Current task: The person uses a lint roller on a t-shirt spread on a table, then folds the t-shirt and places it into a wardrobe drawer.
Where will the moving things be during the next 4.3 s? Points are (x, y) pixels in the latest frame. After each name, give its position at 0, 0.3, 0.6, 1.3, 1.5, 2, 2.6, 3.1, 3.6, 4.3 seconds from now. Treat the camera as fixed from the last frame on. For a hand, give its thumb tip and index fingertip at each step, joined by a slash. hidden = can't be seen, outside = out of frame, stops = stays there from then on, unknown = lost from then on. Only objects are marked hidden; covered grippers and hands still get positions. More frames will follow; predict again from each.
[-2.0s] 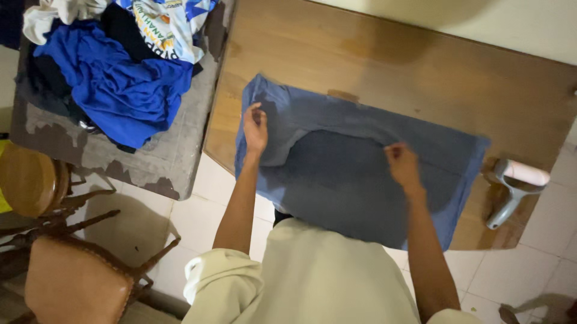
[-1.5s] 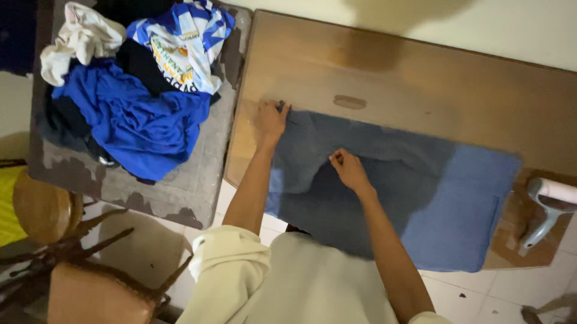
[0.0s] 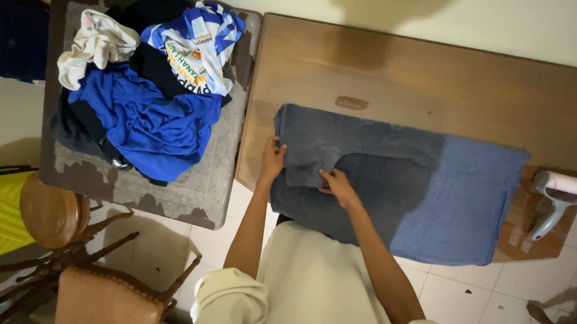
left hand: (284, 145)/(278, 138) (281, 130)/(274, 126) (279, 112)/(279, 103) (286, 109)/(280, 114) (281, 106)/(280, 105) (298, 173)/(286, 169) (289, 176)/(284, 171) (279, 156)/(275, 147) (277, 112)/(273, 106) (284, 110)/(277, 108)
right hand: (322, 170)/(322, 172) (320, 174)/(325, 175) (324, 174)/(324, 173) (323, 177)/(331, 177) (324, 175)/(327, 175) (323, 177)/(331, 174) (325, 175)/(326, 176) (339, 176)/(349, 180) (352, 135)/(357, 133) (354, 128)/(365, 123)

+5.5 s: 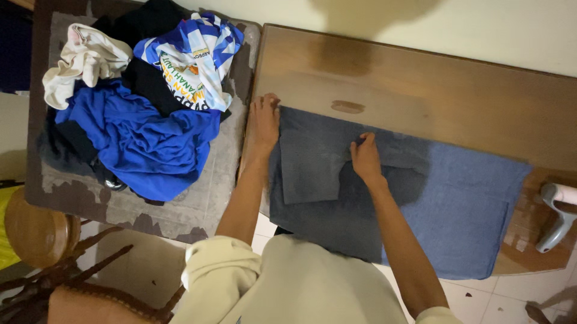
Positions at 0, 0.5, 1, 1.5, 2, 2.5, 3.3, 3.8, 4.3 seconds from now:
left hand: (279, 113)/(279, 104) (305, 145)/(297, 109) (364, 164)/(367, 150) (369, 155)/(369, 143) (383, 157)/(377, 128) (335, 150)/(334, 135) (275, 187)/(272, 176) (293, 177)/(291, 164) (286, 146)/(295, 133)
right hand: (353, 142)/(365, 134) (367, 147)/(373, 139) (440, 179)/(450, 172) (451, 175)/(455, 171) (482, 177)/(507, 166) (487, 177)/(514, 168) (304, 188)/(307, 175) (293, 191)/(295, 178) (334, 154)/(336, 149)

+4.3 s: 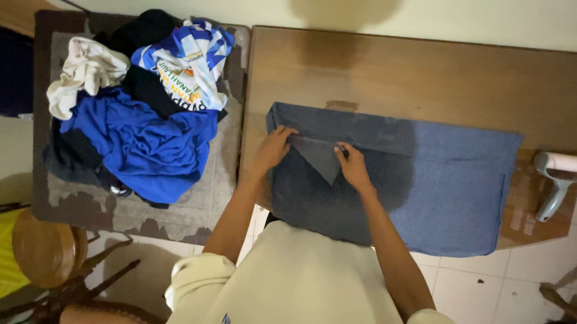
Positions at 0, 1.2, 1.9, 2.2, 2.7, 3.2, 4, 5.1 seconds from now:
blue-gray t-shirt: (389, 182) (394, 182) (394, 180) (401, 178) (399, 181) (407, 163) (411, 136) (391, 147)
left hand: (288, 146)/(296, 132) (289, 129)/(286, 114) (305, 130)/(305, 111) (312, 128)/(312, 110) (348, 136)/(346, 115) (353, 114)/(351, 94) (355, 104)/(353, 84) (300, 211)/(280, 209)
right hand: (335, 149)/(337, 145) (351, 144)/(358, 142) (323, 148)/(339, 128) (350, 148)/(365, 129) (469, 148)/(494, 136) (480, 125)/(504, 111) (487, 114)/(511, 98) (490, 214)/(507, 216)

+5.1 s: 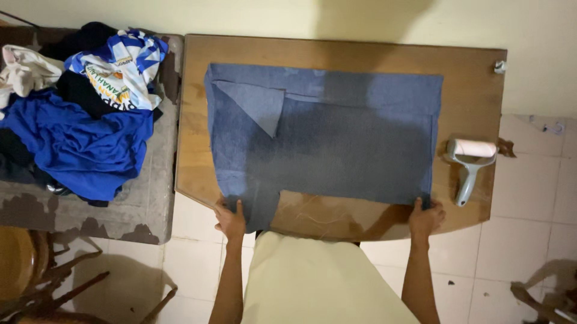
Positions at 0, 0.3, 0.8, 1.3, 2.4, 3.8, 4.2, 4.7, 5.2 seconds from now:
blue-gray t-shirt: (323, 135) (326, 138) (320, 132) (321, 116) (319, 116) stops
left hand: (240, 200)/(222, 198) (244, 206)/(240, 205) (217, 178)/(228, 169) (215, 144)/(223, 138) (326, 148)/(327, 139) (330, 151)/(333, 140) (324, 140)/(326, 130) (339, 142)/(339, 136) (335, 137)/(334, 130)
right hand: (418, 196)/(435, 197) (427, 195)/(437, 199) (433, 188)/(441, 189) (432, 161)/(430, 154) (428, 149)/(425, 151) (406, 152)/(416, 143) (410, 142)/(416, 133) (378, 144)/(383, 139) (402, 146)/(405, 144)

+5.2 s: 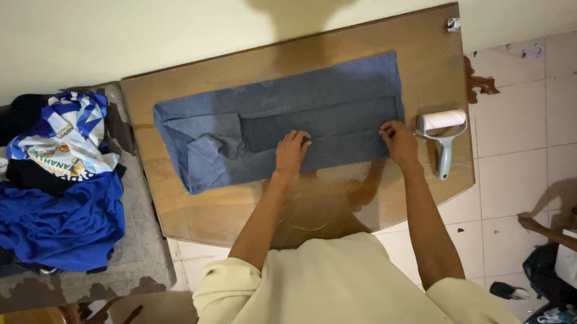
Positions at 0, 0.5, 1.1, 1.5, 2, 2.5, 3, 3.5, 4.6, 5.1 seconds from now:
blue-gray t-shirt: (284, 123) (285, 126) (285, 122) (282, 128) (280, 126) (277, 126) (276, 127) (265, 125) (277, 125) (293, 123)
left hand: (309, 143)/(306, 136) (297, 148)/(298, 138) (241, 173)/(242, 163) (197, 173)/(197, 156) (203, 157)/(203, 152) (185, 125)/(185, 119) (185, 117)/(187, 114) (170, 132)/(165, 121) (187, 187)/(175, 173) (263, 173)/(264, 159)
right hand: (381, 132)/(384, 129) (384, 129)/(391, 124) (359, 134)/(366, 126) (275, 143)/(274, 138) (234, 154)/(232, 149) (220, 154)/(222, 136) (221, 150)/(227, 139) (231, 113)/(234, 105) (286, 141)/(285, 133) (323, 148)/(323, 137)

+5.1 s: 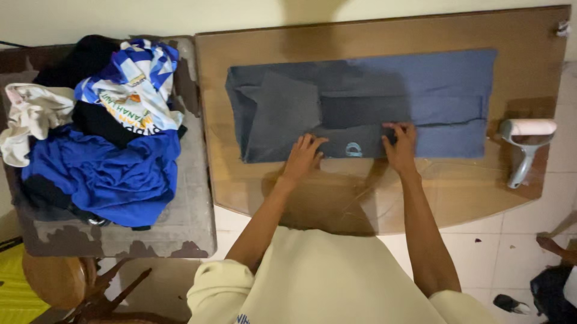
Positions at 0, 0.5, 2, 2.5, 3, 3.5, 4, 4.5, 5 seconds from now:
left hand: (321, 154)/(325, 139) (338, 142)/(334, 125) (358, 138)/(355, 125) (370, 128)/(369, 122) (341, 131)/(345, 122) (367, 138)/(369, 113) (373, 133)/(370, 127) (367, 133)/(370, 121) (307, 139)/(311, 123)
right hand: (383, 138)/(386, 126) (412, 141)/(440, 125) (462, 131)/(468, 125) (464, 124)/(471, 116) (460, 128)/(474, 111) (463, 127)/(469, 110) (460, 134)/(467, 121) (467, 130)/(479, 119) (414, 120)/(417, 114)

